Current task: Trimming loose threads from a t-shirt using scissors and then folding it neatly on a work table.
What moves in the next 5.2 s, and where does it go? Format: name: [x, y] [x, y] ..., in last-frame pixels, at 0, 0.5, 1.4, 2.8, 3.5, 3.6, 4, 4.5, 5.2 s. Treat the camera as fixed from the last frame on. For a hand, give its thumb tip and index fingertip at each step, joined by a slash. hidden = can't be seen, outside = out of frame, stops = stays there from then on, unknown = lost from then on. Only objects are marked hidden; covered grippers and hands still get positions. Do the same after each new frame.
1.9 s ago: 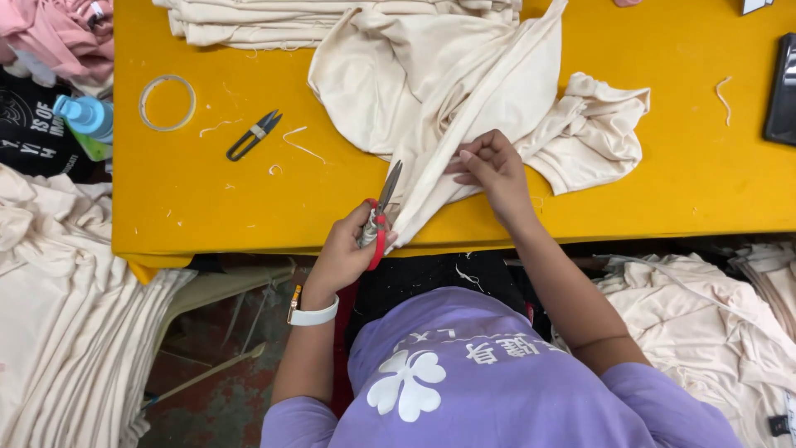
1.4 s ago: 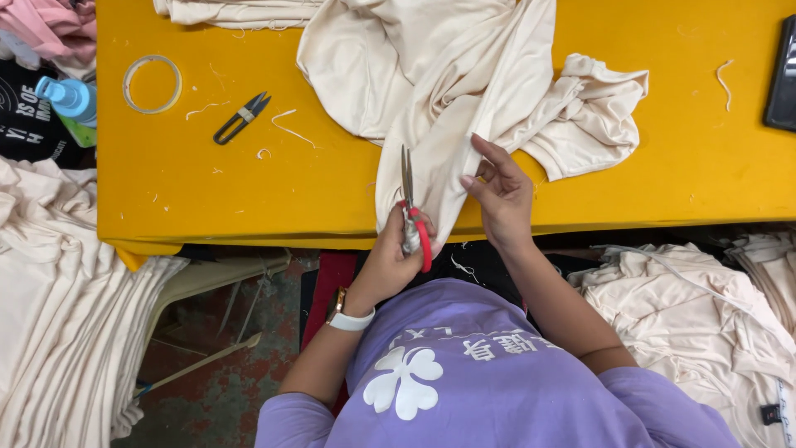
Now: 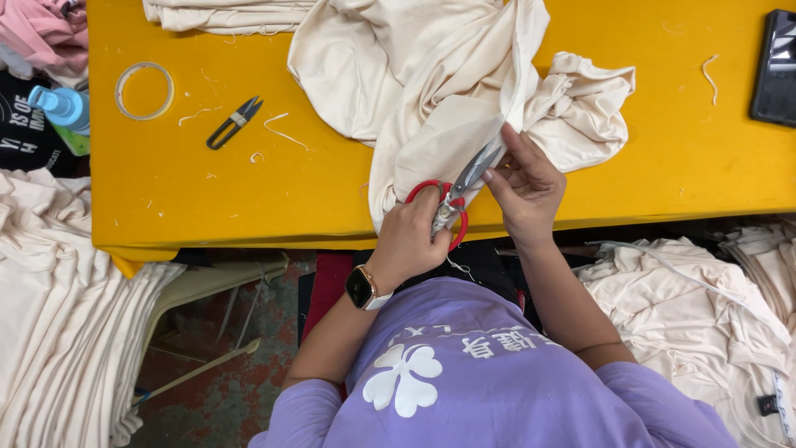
red-handled scissors: [455, 195] [459, 197] [461, 198] [468, 192] stops
left hand: [441, 231]/[441, 208] [444, 233]/[446, 208] [448, 232]/[448, 210] [452, 230]/[454, 205] [458, 228]/[458, 203] [458, 230]/[459, 206] [457, 231]/[458, 204] [453, 230]/[456, 207] [460, 229]/[462, 202]
right hand: [484, 171]/[511, 128] [488, 170]/[514, 130] [493, 170]/[515, 133] [496, 171]/[523, 124] [496, 171]/[526, 120] [498, 168]/[525, 121] [499, 170]/[527, 122] [503, 165]/[528, 124] [507, 164]/[535, 120]

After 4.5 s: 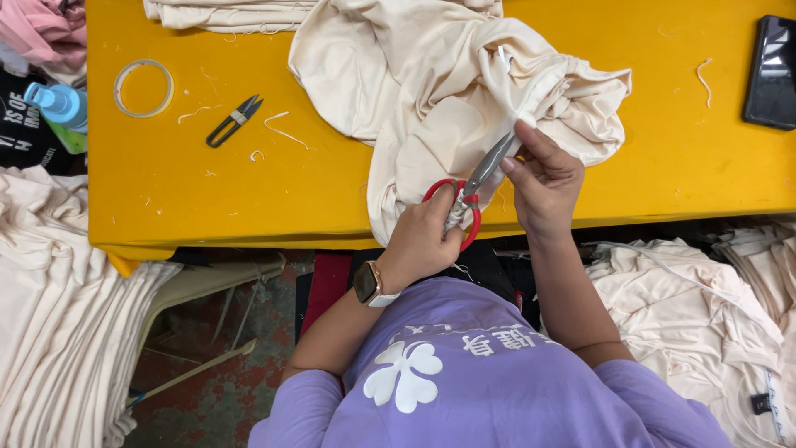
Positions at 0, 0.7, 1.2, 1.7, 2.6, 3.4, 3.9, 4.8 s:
red-handled scissors: [469, 192] [474, 189] [459, 185] [445, 180] [458, 199] [463, 196] [466, 199] [475, 189]
left hand: [453, 229]/[455, 206] [459, 228]/[461, 201] [461, 219]/[459, 193] [466, 202]/[452, 181] [449, 231]/[449, 205] [454, 228]/[455, 204] [451, 232]/[455, 211] [462, 226]/[464, 200]
right hand: [502, 165]/[527, 124] [506, 164]/[534, 120] [499, 170]/[530, 119] [491, 161]/[503, 115] [492, 180]/[526, 125] [496, 172]/[522, 128] [509, 165]/[526, 134] [499, 169]/[530, 121]

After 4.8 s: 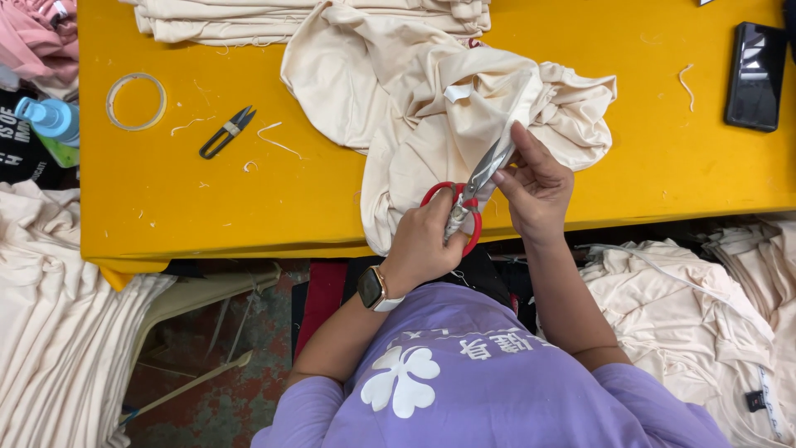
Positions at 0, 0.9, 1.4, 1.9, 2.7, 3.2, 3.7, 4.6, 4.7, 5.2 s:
red-handled scissors: [468, 195] [463, 193] [462, 192] [467, 188] [469, 185] [469, 181] [467, 179] [444, 172] [417, 155] [309, 20]
left hand: [457, 232]/[458, 206] [454, 228]/[455, 204] [452, 227]/[455, 207] [461, 225]/[461, 201] [459, 226]/[457, 202] [461, 221]/[460, 195] [458, 217]/[457, 193] [448, 209]/[445, 173] [436, 186]/[428, 151] [313, 36]/[309, 8]
right hand: [491, 175]/[520, 128] [491, 163]/[514, 123] [496, 161]/[515, 128] [488, 168]/[517, 121] [487, 166]/[516, 113] [487, 166]/[515, 118] [480, 171]/[508, 124] [478, 168]/[494, 130] [476, 168]/[492, 128] [420, 244]/[387, 229]

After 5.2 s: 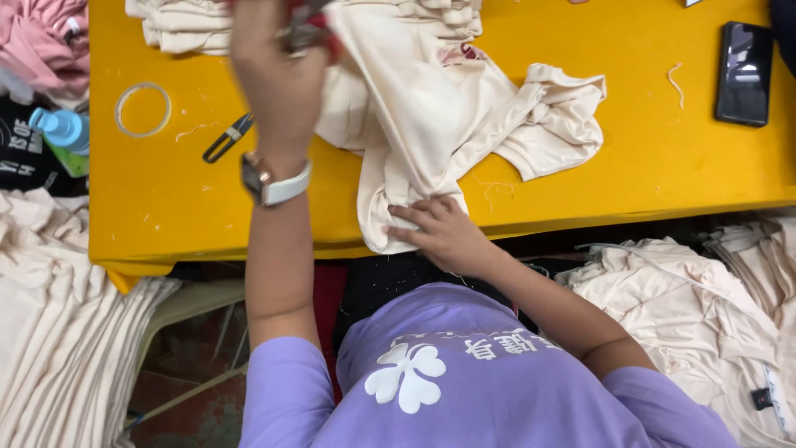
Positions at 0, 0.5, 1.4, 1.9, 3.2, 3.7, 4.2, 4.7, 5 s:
red-handled scissors: [305, 27] [195, 129] [278, 198] [353, 226] [437, 197] [443, 196] [453, 186] [455, 184] [428, 182]
cream t-shirt: [435, 115] [484, 71] [425, 99] [441, 98] stops
left hand: [309, 42]/[305, 16] [231, 115]/[211, 81] [301, 202]/[294, 174] [376, 224]/[376, 207] [429, 227]/[427, 199] [430, 226]/[432, 198] [440, 222]/[443, 195] [444, 221]/[445, 193] [441, 207]/[439, 177]

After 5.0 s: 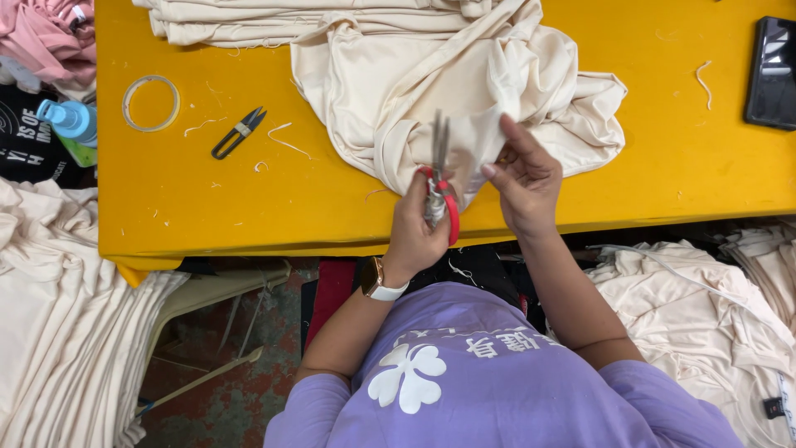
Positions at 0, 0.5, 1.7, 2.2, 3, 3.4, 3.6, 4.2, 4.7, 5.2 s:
red-handled scissors: [439, 183] [393, 197] [447, 209] [461, 205] [470, 205] [472, 204] [471, 207] [474, 206] [477, 200] [485, 196]
left hand: [452, 208]/[451, 178] [425, 220]/[405, 206] [451, 238]/[440, 216] [452, 239]/[450, 215] [457, 239]/[460, 214] [459, 238]/[462, 215] [458, 242]/[462, 217] [460, 242]/[464, 215] [466, 238]/[470, 209] [470, 233]/[474, 201]
right hand: [486, 167]/[509, 118] [476, 170]/[465, 111] [486, 183]/[514, 141] [491, 183]/[523, 134] [504, 177]/[533, 134] [506, 179]/[531, 139] [513, 173]/[532, 141] [516, 172]/[534, 140] [515, 174]/[537, 137] [512, 175]/[543, 130]

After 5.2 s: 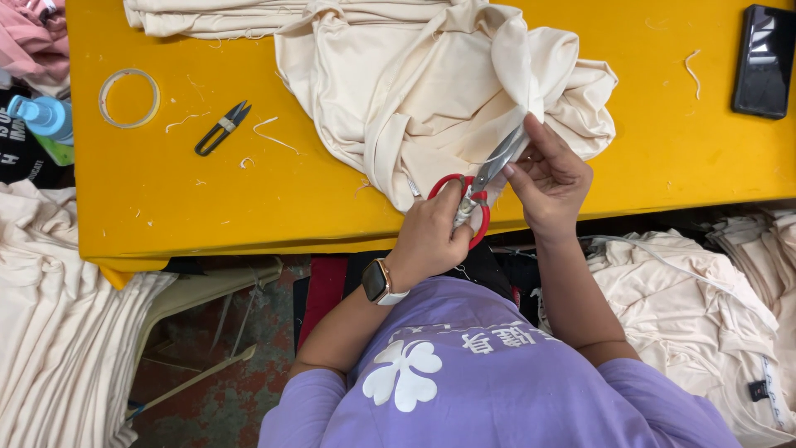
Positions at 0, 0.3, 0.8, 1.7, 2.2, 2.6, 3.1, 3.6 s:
red-handled scissors: [476, 188] [473, 193] [474, 196] [466, 194] [475, 191] [476, 188] [444, 155] [419, 212]
left hand: [462, 226]/[466, 193] [458, 230]/[461, 202] [460, 231]/[463, 205] [452, 227]/[453, 205] [464, 227]/[465, 200] [464, 224]/[467, 199] [476, 177]/[458, 158] [431, 234]/[424, 213]
right hand: [504, 166]/[534, 120] [509, 161]/[532, 126] [517, 159]/[534, 132] [511, 162]/[538, 121] [508, 164]/[541, 118] [504, 165]/[540, 116] [491, 173]/[509, 124] [472, 137]/[474, 113]

